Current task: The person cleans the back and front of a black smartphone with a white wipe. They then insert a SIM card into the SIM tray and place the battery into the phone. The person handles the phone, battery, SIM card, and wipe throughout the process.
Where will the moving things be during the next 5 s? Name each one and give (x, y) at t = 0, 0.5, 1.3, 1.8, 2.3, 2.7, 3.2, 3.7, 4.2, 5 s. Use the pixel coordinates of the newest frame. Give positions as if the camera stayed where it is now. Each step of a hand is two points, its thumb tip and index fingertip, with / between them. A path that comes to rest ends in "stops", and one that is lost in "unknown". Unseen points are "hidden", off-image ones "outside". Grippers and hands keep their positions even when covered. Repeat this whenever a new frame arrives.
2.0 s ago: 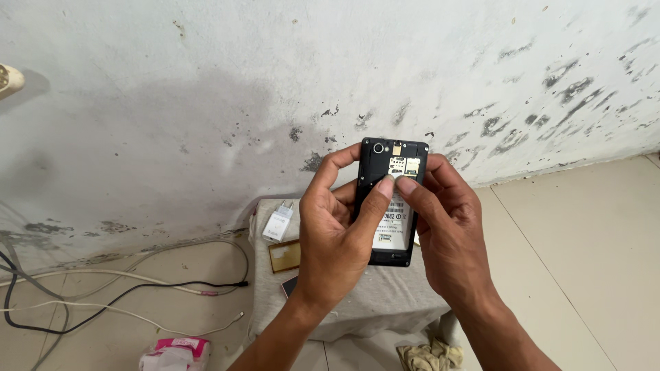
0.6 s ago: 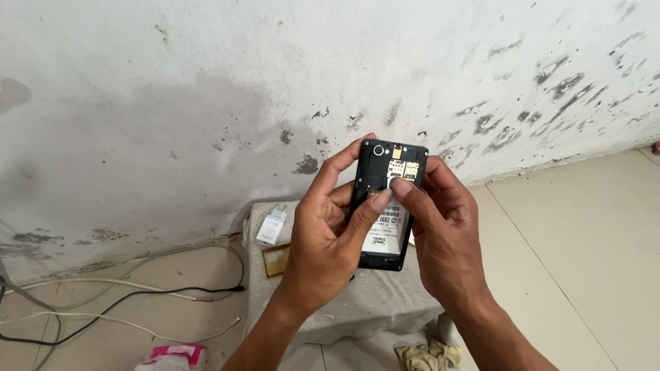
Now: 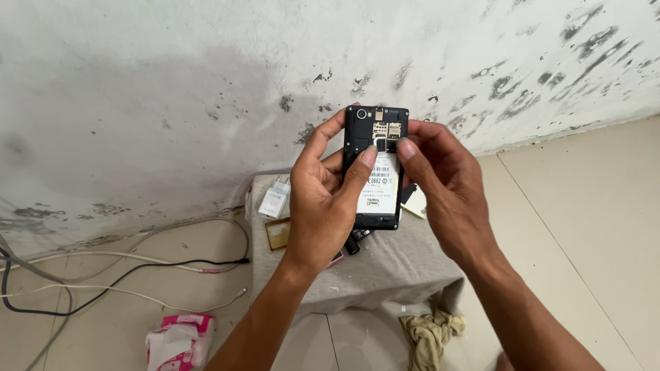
black smartphone: (374, 168) (367, 186) (356, 267) (375, 278) (379, 282) (383, 296) (386, 299) (384, 300) (377, 301) (383, 262)
white SIM adapter frame: (381, 144) (368, 161) (355, 238) (374, 252) (379, 255) (386, 270) (390, 272) (388, 274) (382, 273) (386, 236)
small white SIM card: hidden hidden hidden hidden hidden hidden (403, 315) hidden hidden (404, 240)
left hand: (371, 153)/(354, 110) (362, 174)/(339, 127) (349, 257)/(327, 207) (369, 266)/(348, 215) (375, 270)/(351, 217) (381, 284)/(362, 234) (386, 284)/(368, 236) (381, 288)/(363, 237) (377, 288)/(360, 237) (380, 250)/(359, 208)
right hand: (404, 144)/(394, 132) (419, 196)/(408, 217) (418, 315)/(421, 309) (400, 300)/(399, 296) (404, 313)/(394, 301) (405, 315)/(397, 310) (405, 310)/(401, 305) (401, 317)/(404, 313) (401, 315)/(403, 313) (410, 245)/(405, 221)

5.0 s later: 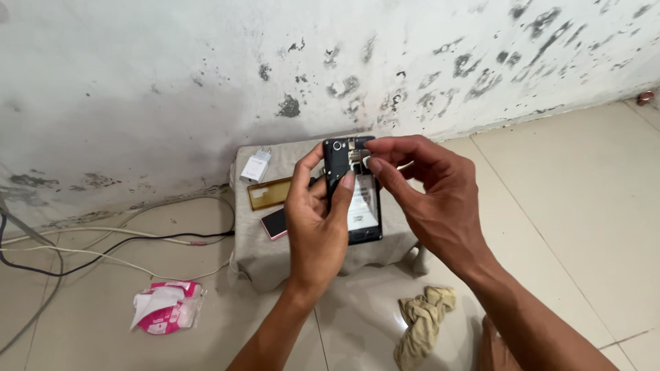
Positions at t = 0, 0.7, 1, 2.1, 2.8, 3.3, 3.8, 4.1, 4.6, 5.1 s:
black smartphone: (354, 191) (356, 130) (361, 115) (368, 108) (380, 111) (377, 117) (335, 145) (337, 170) (331, 181) (339, 186)
white SIM adapter frame: (356, 168) (359, 117) (369, 110) (377, 106) (389, 109) (384, 115) (389, 117) (381, 123) (380, 127) (388, 114)
small white SIM card: (367, 161) (363, 115) (371, 108) (379, 106) (394, 105) (388, 112) (395, 113) (388, 119) (387, 124) (397, 111)
left hand: (350, 177)/(333, 146) (354, 134)/(326, 103) (362, 125)/(337, 89) (370, 124)/(348, 91) (380, 126)/(361, 95) (375, 128)/(357, 96) (326, 140)/(312, 119) (327, 164)/(312, 141) (326, 175)/(312, 148) (338, 181)/(321, 155)
right hand: (372, 165)/(369, 146) (370, 120)/(370, 111) (377, 113)/(378, 104) (381, 114)/(379, 110) (400, 112)/(393, 110) (396, 117)/(390, 116) (396, 122)/(399, 122) (389, 128)/(393, 128) (387, 132)/(391, 133) (399, 119)/(403, 118)

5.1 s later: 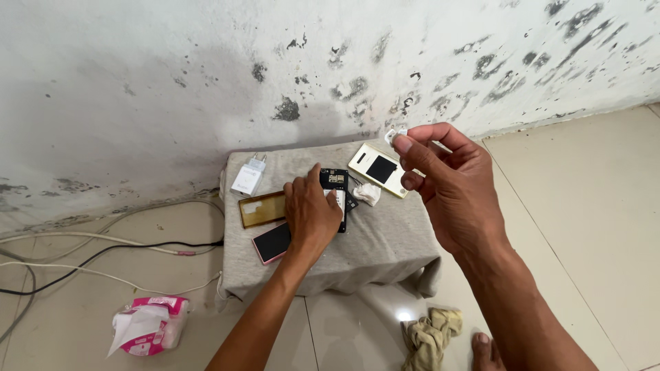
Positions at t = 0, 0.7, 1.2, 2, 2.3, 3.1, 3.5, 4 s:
white SIM adapter frame: (392, 135) (409, 128) (396, 138) (395, 142) (395, 144) (400, 152) (401, 158) (393, 157)
small white SIM card: (402, 132) (420, 125) (402, 137) (399, 143) (399, 145) (402, 151) (402, 157) (394, 156)
left hand: (333, 195)/(314, 166) (380, 137)/(361, 103) (381, 143)/(356, 101) (381, 146)/(357, 106) (380, 143)/(348, 102) (386, 149)/(349, 115) (389, 151)/(355, 124) (386, 148)/(354, 128)
right hand: (405, 142)/(409, 140) (424, 139)/(428, 132) (410, 147)/(413, 143) (406, 154)/(413, 139) (403, 157)/(410, 142) (415, 161)/(408, 158) (414, 160)/(408, 163) (404, 163)/(398, 160)

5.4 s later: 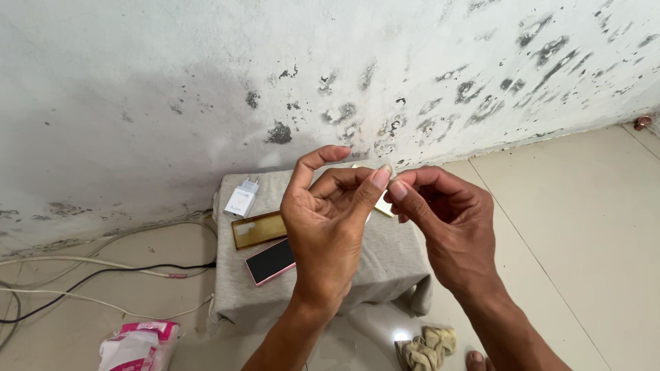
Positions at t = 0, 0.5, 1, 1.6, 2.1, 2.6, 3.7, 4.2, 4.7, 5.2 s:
left hand: (382, 175)/(351, 151) (378, 174)/(355, 147) (380, 177)/(346, 141) (378, 178)/(346, 148) (374, 177)/(345, 144) (379, 176)/(348, 148) (383, 181)/(349, 156) (382, 182)/(350, 158) (386, 185)/(351, 163) (386, 186)/(352, 164)

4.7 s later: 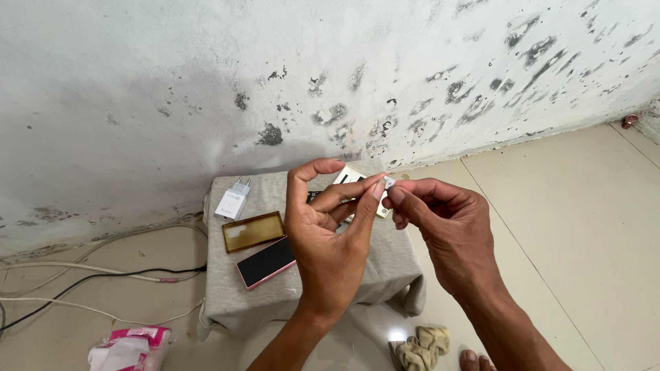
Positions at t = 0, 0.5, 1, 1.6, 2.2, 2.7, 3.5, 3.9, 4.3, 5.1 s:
black smartphone: (313, 196) (313, 196) hidden hidden (324, 214) (322, 202) (331, 122) (360, 129) (351, 130) (336, 144)
white SIM adapter frame: (389, 183) (388, 184) (390, 188) (384, 180) (378, 189) (374, 190) (367, 140) (384, 122) (363, 131) (344, 137)
small white SIM card: (389, 183) (389, 184) (390, 188) (384, 180) (378, 189) (374, 190) (367, 140) (384, 122) (363, 131) (344, 137)
left hand: (378, 188)/(343, 166) (378, 189)/(343, 167) (380, 189)/(351, 167) (334, 160)/(319, 145) (340, 212)/(304, 187) (334, 203)/(302, 171) (296, 113)/(321, 84) (335, 117)/(359, 74) (335, 132)/(368, 89) (331, 154)/(345, 107)
right hand: (399, 194)/(391, 191) (403, 194)/(393, 188) (404, 193)/(396, 195) (398, 185)/(388, 185) (390, 195)/(383, 193) (387, 198)/(379, 195) (378, 146)/(373, 143) (393, 131)/(391, 128) (370, 140)/(365, 136) (363, 145)/(349, 146)

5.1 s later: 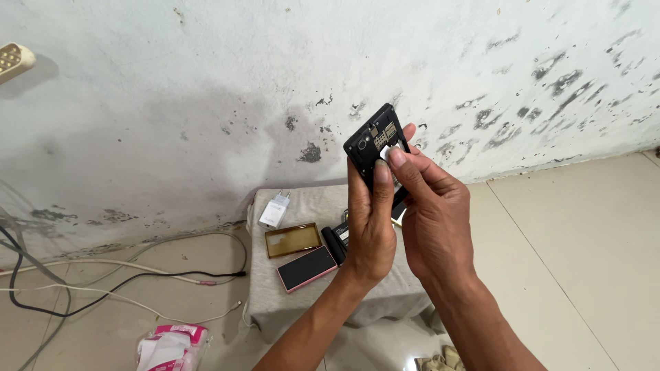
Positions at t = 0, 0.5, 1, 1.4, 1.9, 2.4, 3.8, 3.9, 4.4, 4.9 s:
black smartphone: (381, 159) (373, 165) (376, 167) (402, 170) (401, 172) (401, 174) (374, 170) (375, 170) (376, 171) (378, 175)
white SIM adapter frame: (386, 154) (378, 158) (383, 165) (406, 166) (405, 168) (407, 169) (428, 179) stops
small white SIM card: (386, 154) (378, 158) (383, 165) (406, 166) (405, 168) (407, 169) (428, 179) stops
left hand: (377, 167)/(388, 128) (374, 172)/(381, 138) (374, 175)/(384, 142) (395, 176)/(414, 144) (400, 180)/(415, 151) (401, 179)/(419, 158) (418, 175)/(398, 161) stops
right hand: (403, 161)/(390, 162) (397, 166)/(383, 164) (399, 175)/(384, 172) (423, 177)/(405, 171) (420, 178)/(405, 178) (419, 182)/(404, 178) (434, 189)/(430, 184) stops

